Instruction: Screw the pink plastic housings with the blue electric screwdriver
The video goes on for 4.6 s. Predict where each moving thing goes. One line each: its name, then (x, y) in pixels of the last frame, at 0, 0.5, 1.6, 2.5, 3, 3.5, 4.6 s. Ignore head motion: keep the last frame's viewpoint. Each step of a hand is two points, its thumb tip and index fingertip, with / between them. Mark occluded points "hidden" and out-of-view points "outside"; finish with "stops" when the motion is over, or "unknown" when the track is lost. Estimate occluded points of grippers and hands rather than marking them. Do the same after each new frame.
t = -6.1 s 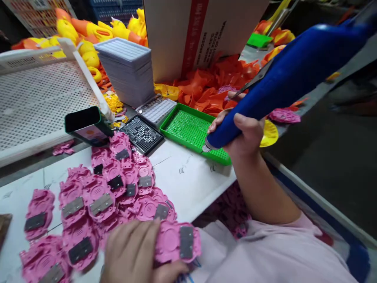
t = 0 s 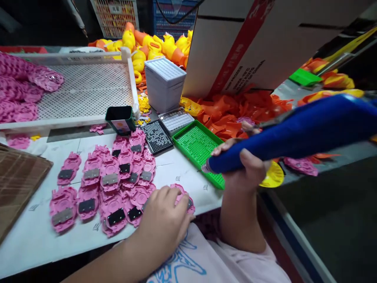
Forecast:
blue electric screwdriver: (292, 135) (259, 108) (289, 143) (274, 152) (268, 156) (248, 155) (252, 118)
pink plastic housing: (183, 200) (183, 192) (186, 191) (187, 203) (188, 190) stops
left hand: (188, 212)/(188, 201) (191, 211)/(195, 202) (187, 209)/(194, 202) (191, 216)/(186, 202) (199, 217)/(199, 209) (198, 212)/(200, 208) (190, 210)/(199, 205)
right hand: (240, 150)/(242, 143) (216, 122)/(220, 125) (271, 147)/(256, 143) unknown

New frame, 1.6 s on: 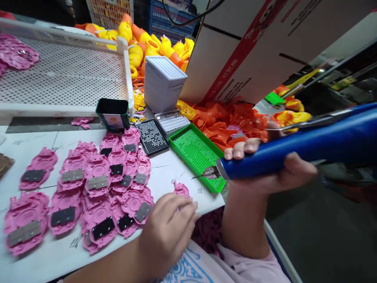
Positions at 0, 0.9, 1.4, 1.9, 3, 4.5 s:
blue electric screwdriver: (303, 148) (283, 156) (275, 160) (254, 158) (252, 125) (252, 154)
pink plastic housing: (183, 195) (183, 208) (180, 194) (181, 196) (181, 196) (184, 195)
left hand: (191, 214)/(199, 207) (194, 222)/(189, 207) (194, 223)/(195, 213) (194, 217)/(196, 212) (185, 215)/(195, 209) (191, 218)/(196, 211)

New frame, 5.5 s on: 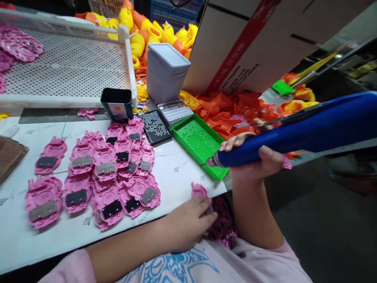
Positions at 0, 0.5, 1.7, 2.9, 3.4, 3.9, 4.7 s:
blue electric screwdriver: (297, 135) (248, 111) (269, 104) (240, 110) (262, 125) (244, 140) (255, 143)
pink plastic housing: (145, 191) (142, 186) (184, 182) (184, 181) (184, 182) (184, 182) (180, 179)
left hand: (206, 225)/(213, 211) (159, 196)/(165, 187) (194, 204)/(198, 196) (193, 204)/(196, 197) (194, 205)/(197, 198) (195, 204)/(197, 197) (187, 204)/(197, 195)
right hand: (257, 146)/(247, 140) (226, 117)/(226, 120) (240, 116)/(237, 113) (219, 118)/(220, 118) (234, 140)/(227, 136) (218, 154)/(211, 152) (237, 148)/(229, 143)

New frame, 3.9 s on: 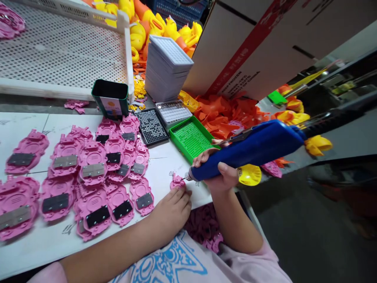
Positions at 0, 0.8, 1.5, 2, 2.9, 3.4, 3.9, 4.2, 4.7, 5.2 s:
blue electric screwdriver: (247, 151) (258, 155) (257, 120) (248, 123) (266, 125) (240, 129) (219, 140) (250, 135) (273, 117) (250, 121)
pink plastic housing: (178, 186) (172, 182) (167, 170) (168, 169) (171, 171) (172, 171) (169, 174) (174, 172) hidden hidden
pink plastic housing: (114, 153) (114, 153) (114, 153) (114, 153) (114, 153) (114, 153) (114, 153) (114, 153) (114, 153) (124, 160)
left hand: (188, 211)/(190, 204) (180, 212)/(191, 201) (177, 193)/(187, 185) (178, 188)/(188, 182) (182, 188)/(190, 181) (184, 188)/(189, 183) (180, 188)/(185, 184) (183, 197)/(191, 185) (129, 162)/(129, 143) (112, 158)/(119, 148)
right hand: (219, 164)/(211, 160) (241, 160)/(230, 152) (240, 123)/(238, 125) (230, 125)/(231, 128) (237, 134)/(227, 133) (215, 135)/(209, 125) (191, 147)/(196, 146) (224, 141)/(218, 128) (246, 119)/(241, 123) (226, 126)/(223, 126)

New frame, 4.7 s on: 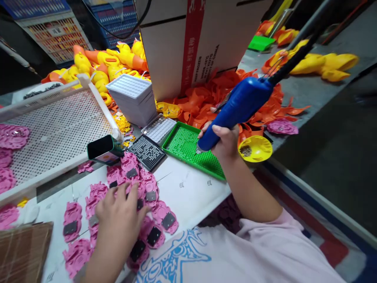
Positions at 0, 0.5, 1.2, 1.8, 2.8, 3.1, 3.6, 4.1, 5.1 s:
blue electric screwdriver: (234, 112) (219, 122) (220, 123) (231, 141) (220, 150) (210, 158) (221, 152) (239, 155) (229, 144)
pink plastic housing: (138, 198) (138, 198) (157, 186) (184, 186) stops
left hand: (141, 199)/(135, 183) (128, 202)/(130, 189) (163, 206)/(169, 191) (186, 203)/(191, 192) (187, 202)/(191, 191) (187, 203)/(191, 191) (184, 201)/(187, 199) (186, 199)/(187, 204) (186, 203)/(189, 194)
right hand: (213, 126)/(212, 127) (200, 136)/(201, 134) (199, 137)/(200, 131) (206, 163)/(199, 141) (202, 171)/(194, 159) (193, 176)/(186, 165) (204, 173)/(195, 154) (227, 181)/(205, 153) (208, 162)/(203, 149)

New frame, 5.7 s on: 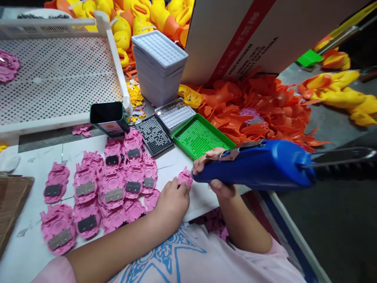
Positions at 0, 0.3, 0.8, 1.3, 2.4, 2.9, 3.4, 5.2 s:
blue electric screwdriver: (253, 166) (274, 147) (267, 127) (262, 128) (287, 153) (263, 158) (252, 170) (364, 233)
left hand: (182, 193)/(187, 189) (181, 194)/(186, 189) (182, 201)/(189, 189) (184, 198)/(190, 187) (183, 198)/(192, 188) (184, 198)/(192, 187) (187, 199)/(192, 188) outside
right hand: (212, 181)/(210, 163) (236, 165)/(226, 148) (238, 136)/(237, 124) (232, 138)/(233, 129) (250, 169)/(232, 153) (231, 172)/(218, 157) (213, 183)/(210, 160) (300, 224)/(290, 202)

